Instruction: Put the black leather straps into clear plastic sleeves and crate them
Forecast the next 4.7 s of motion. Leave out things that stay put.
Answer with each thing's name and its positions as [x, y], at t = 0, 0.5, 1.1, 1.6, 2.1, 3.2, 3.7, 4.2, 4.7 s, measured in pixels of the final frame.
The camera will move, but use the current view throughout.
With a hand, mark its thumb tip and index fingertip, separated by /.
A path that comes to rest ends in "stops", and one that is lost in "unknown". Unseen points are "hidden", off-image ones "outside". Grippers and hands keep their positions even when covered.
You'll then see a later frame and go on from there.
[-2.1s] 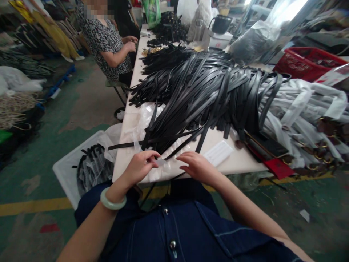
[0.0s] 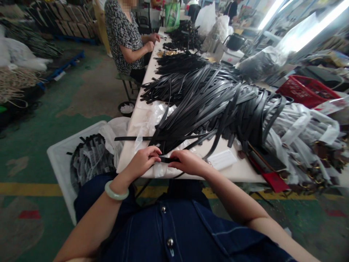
black leather strap: [206, 156] [198, 163] [144, 197] [172, 166] [167, 165] [190, 163] [170, 181] [176, 164] [148, 194]
clear plastic sleeve: [160, 159] [154, 176] [115, 224] [157, 175] [160, 169] [159, 180] [166, 183] [172, 166] [149, 193]
left hand: [158, 158]/[161, 155] [152, 178]/[159, 174] [122, 211]/[126, 200] [166, 174]/[165, 163] [169, 173]/[166, 161] [165, 182]/[166, 172] [176, 173]/[172, 160] [159, 182]/[155, 192] [142, 201]/[139, 213]
right hand: [170, 165]/[173, 164] [158, 184]/[162, 180] [155, 191]/[163, 188] [175, 160]/[179, 165] [171, 164]/[172, 164] [209, 155]/[205, 153] [173, 171]/[170, 172] [254, 135]/[248, 136] [165, 178]/[170, 179]

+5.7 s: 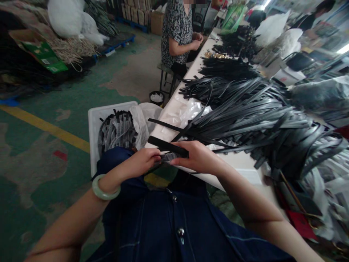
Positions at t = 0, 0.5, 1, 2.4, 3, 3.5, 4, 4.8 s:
black leather strap: [166, 156] [114, 137] [112, 128] hidden hidden hidden hidden hidden
clear plastic sleeve: [166, 156] [110, 139] [112, 128] hidden hidden hidden hidden hidden
black leather strap: hidden hidden hidden hidden [198, 144] [197, 147] [193, 160] [201, 159]
clear plastic sleeve: hidden hidden hidden hidden [181, 165] [175, 163] [176, 161] [174, 161]
left hand: [160, 157]/[158, 164] [63, 179]/[66, 185] [101, 153]/[100, 156] unknown
right hand: [173, 160]/[175, 156] [146, 101]/[143, 116] [138, 108]/[141, 103] [183, 142]/[180, 135] [200, 148]/[201, 143] [198, 156]/[196, 155] [197, 161]/[200, 161] [214, 163]/[212, 164]

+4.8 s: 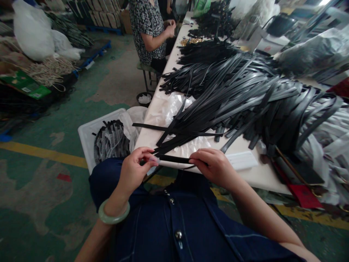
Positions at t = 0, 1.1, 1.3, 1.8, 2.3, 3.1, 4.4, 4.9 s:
black leather strap: [179, 159] [178, 167] [175, 165] [187, 164] [183, 164] [181, 167] [165, 168] [168, 172]
clear plastic sleeve: [153, 167] [162, 170] [171, 167] [169, 168] [175, 166] [177, 169] [165, 168] [168, 172]
left hand: [158, 160]/[153, 152] [166, 167]/[171, 160] [170, 169]/[174, 161] [176, 166]/[178, 159] [180, 165]/[182, 157] [188, 155]/[185, 150] [164, 174]/[163, 181] [173, 169]/[176, 178]
right hand: [191, 161]/[191, 162] [181, 167]/[185, 166] [182, 170]/[185, 168] [190, 163]/[194, 163] [190, 162]/[190, 162] [189, 157]/[176, 151] [175, 163]/[180, 165] [172, 169]/[176, 172]

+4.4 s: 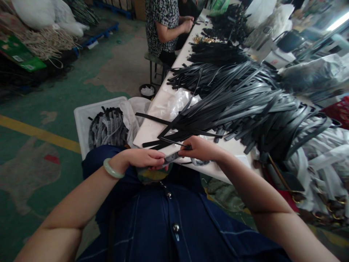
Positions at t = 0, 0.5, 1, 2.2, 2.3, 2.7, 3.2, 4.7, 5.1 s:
black leather strap: [170, 158] [175, 161] [155, 157] [95, 133] [90, 131] hidden hidden hidden hidden
clear plastic sleeve: [170, 158] [175, 161] [155, 157] [95, 133] [90, 131] hidden hidden hidden hidden
black leather strap: [158, 120] [158, 120] [158, 120] [158, 120] [158, 120] [155, 120] [151, 153] [167, 141] [177, 138]
clear plastic sleeve: hidden hidden hidden hidden hidden hidden hidden [106, 145] [158, 124]
left hand: [169, 163]/[165, 170] [180, 159]/[179, 169] [153, 157]/[149, 164] unknown
right hand: [179, 154]/[183, 157] [176, 160]/[179, 163] [163, 162]/[160, 155] unknown

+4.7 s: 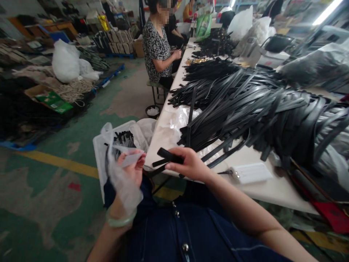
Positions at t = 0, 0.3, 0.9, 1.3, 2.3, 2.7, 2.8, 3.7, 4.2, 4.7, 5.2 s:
black leather strap: [174, 158] [184, 153] [180, 155] [185, 153] [184, 167] [181, 166] [181, 164] [177, 174] [176, 172] [191, 167] [190, 169]
clear plastic sleeve: [120, 171] [161, 145] [143, 147] [143, 158] [167, 165] [166, 165] [166, 165] [171, 172] [173, 172] [176, 169] [184, 170]
left hand: [139, 154]/[133, 155] [156, 149]/[152, 155] [133, 145]/[131, 147] [103, 154]/[88, 150] [168, 162]/[166, 167] [166, 161]/[163, 167] [165, 161]/[162, 167] [172, 168]/[170, 170] [170, 169]/[170, 173] [180, 166]/[180, 169] [186, 166]/[185, 170]
right hand: [165, 163]/[164, 154] [168, 163]/[175, 158] [171, 160]/[174, 166] [174, 158]/[178, 162] [188, 164]/[194, 169] [184, 163]/[190, 168] [185, 161]/[191, 167] [174, 172]/[183, 173] [181, 174]/[183, 171] [196, 167]/[198, 168] [196, 171]/[201, 170]

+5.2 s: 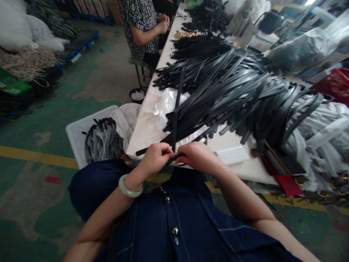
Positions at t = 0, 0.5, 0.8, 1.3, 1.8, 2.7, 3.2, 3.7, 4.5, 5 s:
black leather strap: [176, 157] [167, 150] [177, 154] [190, 150] [146, 162] [132, 155] [60, 157] [69, 147] hidden hidden
clear plastic sleeve: [168, 159] [164, 152] [171, 156] [185, 151] [146, 162] [132, 155] [56, 160] [69, 147] hidden hidden
left hand: [171, 155]/[170, 159] [166, 147]/[163, 151] [178, 152]/[175, 154] [145, 171]/[140, 179] [135, 167]/[136, 174] [120, 162]/[120, 171] unknown
right hand: [181, 159]/[186, 158] [196, 146]/[188, 152] [183, 142]/[167, 140] [260, 99]/[232, 104] [159, 158]/[166, 163] [140, 159]/[139, 152] [98, 113]/[105, 126] [96, 127]/[101, 127] [160, 153]/[154, 146] [157, 139]/[155, 128]

